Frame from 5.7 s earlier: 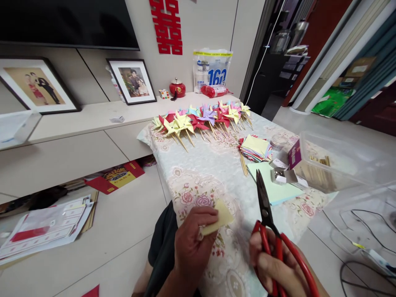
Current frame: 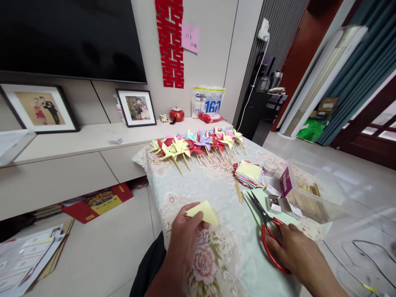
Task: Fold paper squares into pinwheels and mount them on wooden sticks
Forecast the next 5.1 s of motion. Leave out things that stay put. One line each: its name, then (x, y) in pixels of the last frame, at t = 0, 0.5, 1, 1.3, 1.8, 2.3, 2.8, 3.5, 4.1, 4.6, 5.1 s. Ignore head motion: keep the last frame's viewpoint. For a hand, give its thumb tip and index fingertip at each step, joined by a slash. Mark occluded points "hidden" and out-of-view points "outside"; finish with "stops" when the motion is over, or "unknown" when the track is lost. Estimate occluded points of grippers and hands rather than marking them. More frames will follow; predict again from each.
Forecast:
yellow paper square: (204, 213) (211, 183) (216, 185) (214, 192) (214, 190) (215, 190) (215, 191) (224, 191) (216, 188) (219, 186) (220, 187)
left hand: (205, 211)/(199, 205) (214, 182)/(207, 180) (205, 178)/(209, 182) (212, 183)/(212, 181) (214, 185)/(211, 187) (215, 187)/(210, 186) (212, 185)/(210, 187) (217, 186)/(218, 186) (214, 186)/(217, 190) (217, 187)/(218, 189) (211, 182)/(212, 188)
right hand: (270, 234)/(278, 238) (228, 184)/(225, 185) (222, 181)/(220, 184) (220, 185)/(218, 188) (224, 177)/(218, 184) (221, 179)/(216, 181) (220, 180)/(216, 181) (223, 188)/(223, 178) (218, 185)/(218, 180) (221, 184)/(221, 178) (222, 184)/(225, 174)

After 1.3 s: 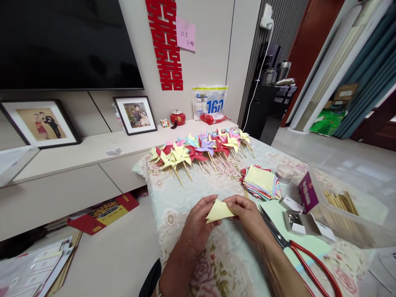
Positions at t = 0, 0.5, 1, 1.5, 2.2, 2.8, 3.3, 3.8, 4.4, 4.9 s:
yellow paper square: (220, 211) (220, 208) (221, 209) (221, 211) (232, 210) (222, 206) (226, 204) (227, 205) (218, 209) (222, 201)
left hand: (216, 202)/(217, 197) (218, 204)/(216, 205) (220, 206)/(214, 202) (217, 203)/(214, 203) (223, 206)/(225, 202) (220, 205)/(224, 208) (222, 206)/(225, 206) (215, 201)/(217, 207) (216, 202)/(216, 197) (220, 206)/(221, 201)
right hand: (226, 203)/(224, 205) (231, 192)/(224, 200) (227, 197)/(221, 197) (226, 198)/(222, 197) (231, 206)/(230, 191) (224, 205)/(223, 195) (227, 202)/(228, 193) (229, 203)/(232, 186) (221, 209)/(221, 192) (231, 198)/(235, 188)

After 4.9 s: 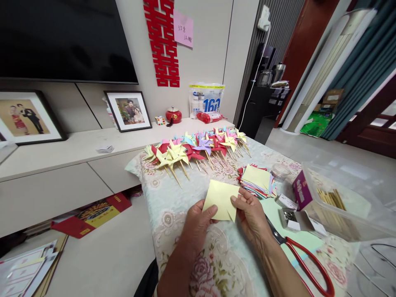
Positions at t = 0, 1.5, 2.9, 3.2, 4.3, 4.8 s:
yellow paper square: (221, 200) (223, 210) (208, 197) (209, 197) (212, 202) (211, 201)
left hand: (219, 205)/(219, 200) (222, 208)/(220, 205) (209, 197)/(206, 192) (209, 198)/(207, 193) (213, 202)/(212, 199) (212, 202)/(208, 199)
right hand: (230, 198)/(234, 187) (226, 202)/(230, 185) (212, 214)/(208, 218) (213, 211)/(213, 216) (215, 209)/(220, 216) (219, 206)/(222, 214)

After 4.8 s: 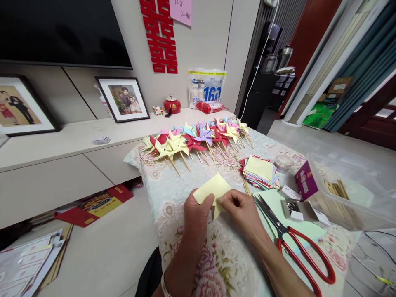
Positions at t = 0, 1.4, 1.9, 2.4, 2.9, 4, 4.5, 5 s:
yellow paper square: (213, 191) (223, 200) (218, 200) (210, 196) (212, 196) (215, 197) (215, 197) (220, 199)
left hand: (214, 193)/(210, 190) (226, 201)/(223, 190) (219, 199)/(218, 191) (214, 195)/(214, 188) (215, 197)/(215, 190) (218, 201)/(219, 195) stops
right hand: (221, 196)/(225, 205) (223, 199)/(228, 178) (232, 189)/(236, 176) (225, 201)/(218, 199) (223, 208)/(218, 210) (225, 204)/(227, 209) (225, 204)/(227, 209) (234, 190)/(234, 183)

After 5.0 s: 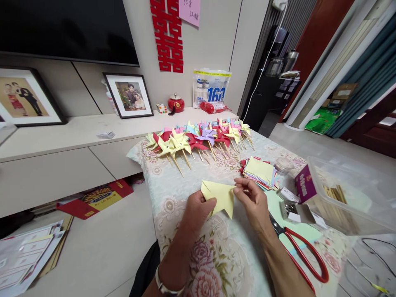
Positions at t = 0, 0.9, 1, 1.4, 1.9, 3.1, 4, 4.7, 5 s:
yellow paper square: (219, 197) (223, 210) (223, 210) (231, 196) (228, 192) (213, 195) (215, 197) stops
left hand: (218, 201)/(220, 195) (216, 214)/(223, 213) (217, 213)/(225, 212) (222, 182)/(221, 183) (233, 195)/(228, 188) (215, 194)/(215, 191) (219, 199)/(219, 196) stops
right hand: (233, 189)/(234, 183) (225, 212)/(219, 181) (226, 211)/(219, 181) (232, 198)/(233, 173) (229, 195)/(231, 175) (225, 204)/(221, 206) (225, 201)/(226, 207) stops

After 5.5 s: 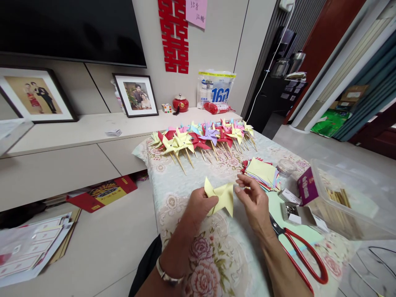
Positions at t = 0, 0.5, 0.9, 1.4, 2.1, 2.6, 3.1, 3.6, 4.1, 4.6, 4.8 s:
yellow paper square: (220, 197) (218, 208) (220, 209) (229, 195) (225, 194) (215, 193) (214, 194) (214, 194) (214, 195) stops
left hand: (220, 201)/(221, 199) (215, 209)/(217, 210) (218, 210)/(219, 210) (226, 189)/(226, 188) (228, 195)/(227, 190) (216, 192)/(217, 191) (215, 192)/(217, 190) (216, 193)/(215, 192) (217, 195)/(216, 195) (218, 199)/(219, 198) (219, 200)/(220, 197)
right hand: (235, 188)/(237, 177) (222, 209)/(220, 179) (224, 210)/(220, 180) (232, 195)/(236, 173) (227, 195)/(229, 178) (230, 195)/(224, 195) (226, 201)/(219, 192) (226, 202)/(218, 195) (223, 202)/(220, 204) (222, 201)/(223, 205) (223, 201)/(223, 206)

